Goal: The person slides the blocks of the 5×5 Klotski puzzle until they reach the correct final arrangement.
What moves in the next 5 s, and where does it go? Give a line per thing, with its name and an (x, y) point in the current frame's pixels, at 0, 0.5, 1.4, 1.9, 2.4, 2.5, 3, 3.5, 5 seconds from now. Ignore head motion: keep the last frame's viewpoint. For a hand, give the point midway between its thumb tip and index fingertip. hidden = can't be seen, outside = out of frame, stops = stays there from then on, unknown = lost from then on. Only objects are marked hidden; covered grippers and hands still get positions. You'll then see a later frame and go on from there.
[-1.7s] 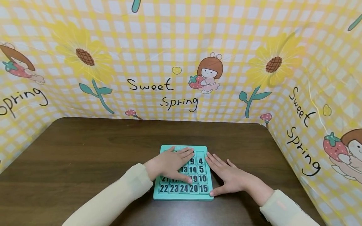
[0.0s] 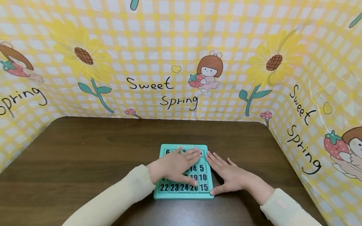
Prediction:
teal number 5 tile: (201, 168) (201, 166) (201, 162) stops
teal number 10 tile: (203, 177) (203, 177) (203, 177) (203, 177) (203, 174) (203, 173) (202, 171) stops
teal number 15 tile: (204, 187) (204, 187) (204, 187) (204, 187) (204, 187) (204, 187) (204, 187) (204, 187) (203, 178)

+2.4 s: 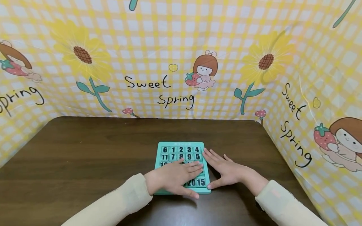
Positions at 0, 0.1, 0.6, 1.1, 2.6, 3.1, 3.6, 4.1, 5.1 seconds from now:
teal number 15 tile: (201, 183) (201, 183) (201, 183) (201, 181) (200, 173) stops
teal number 20 tile: (192, 183) (192, 183) (192, 183) hidden (191, 182) (195, 182) (201, 182) stops

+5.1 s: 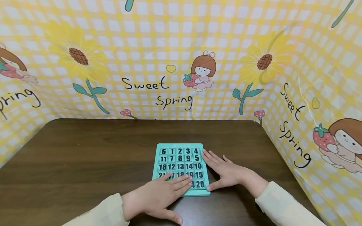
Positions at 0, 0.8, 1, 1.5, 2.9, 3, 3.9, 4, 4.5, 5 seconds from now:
teal number 23 tile: hidden (173, 185) (176, 185) (181, 185) stops
teal number 21 tile: (162, 175) (162, 175) (162, 175) (162, 175) (162, 176) (162, 176) (161, 180) (161, 182) (161, 185) (161, 185)

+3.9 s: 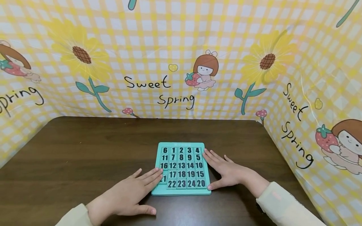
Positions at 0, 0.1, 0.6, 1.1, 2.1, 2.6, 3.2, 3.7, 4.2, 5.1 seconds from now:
teal number 16 tile: (164, 166) (164, 166) (164, 166) (164, 166) (163, 174) stops
teal number 11 tile: (165, 158) (165, 158) (165, 158) (165, 158) (165, 158) (165, 158) hidden hidden (164, 166) (164, 166)
left hand: (155, 191) (155, 192) (154, 194) (157, 175) (157, 184) (156, 176) unknown

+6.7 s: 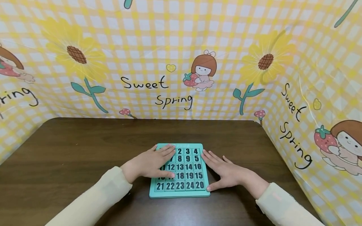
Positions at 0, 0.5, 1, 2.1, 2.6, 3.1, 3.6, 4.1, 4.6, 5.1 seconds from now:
teal number 2 tile: (180, 151) (180, 151) (180, 151) (177, 151) (172, 151) hidden hidden hidden (172, 151) (172, 151)
teal number 1 tile: (171, 151) hidden hidden hidden hidden hidden hidden (163, 151) stops

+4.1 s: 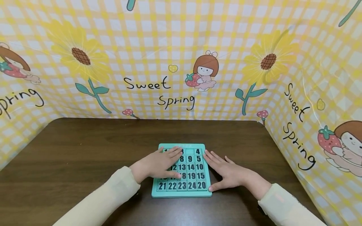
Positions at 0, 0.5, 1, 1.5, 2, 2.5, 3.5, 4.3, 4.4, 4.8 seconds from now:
teal number 4 tile: (198, 151) (198, 151) (195, 151) (193, 151) (191, 151) stops
teal number 5 tile: (199, 159) (199, 159) (199, 159) (199, 159) (199, 159) (198, 159) hidden (198, 151) stops

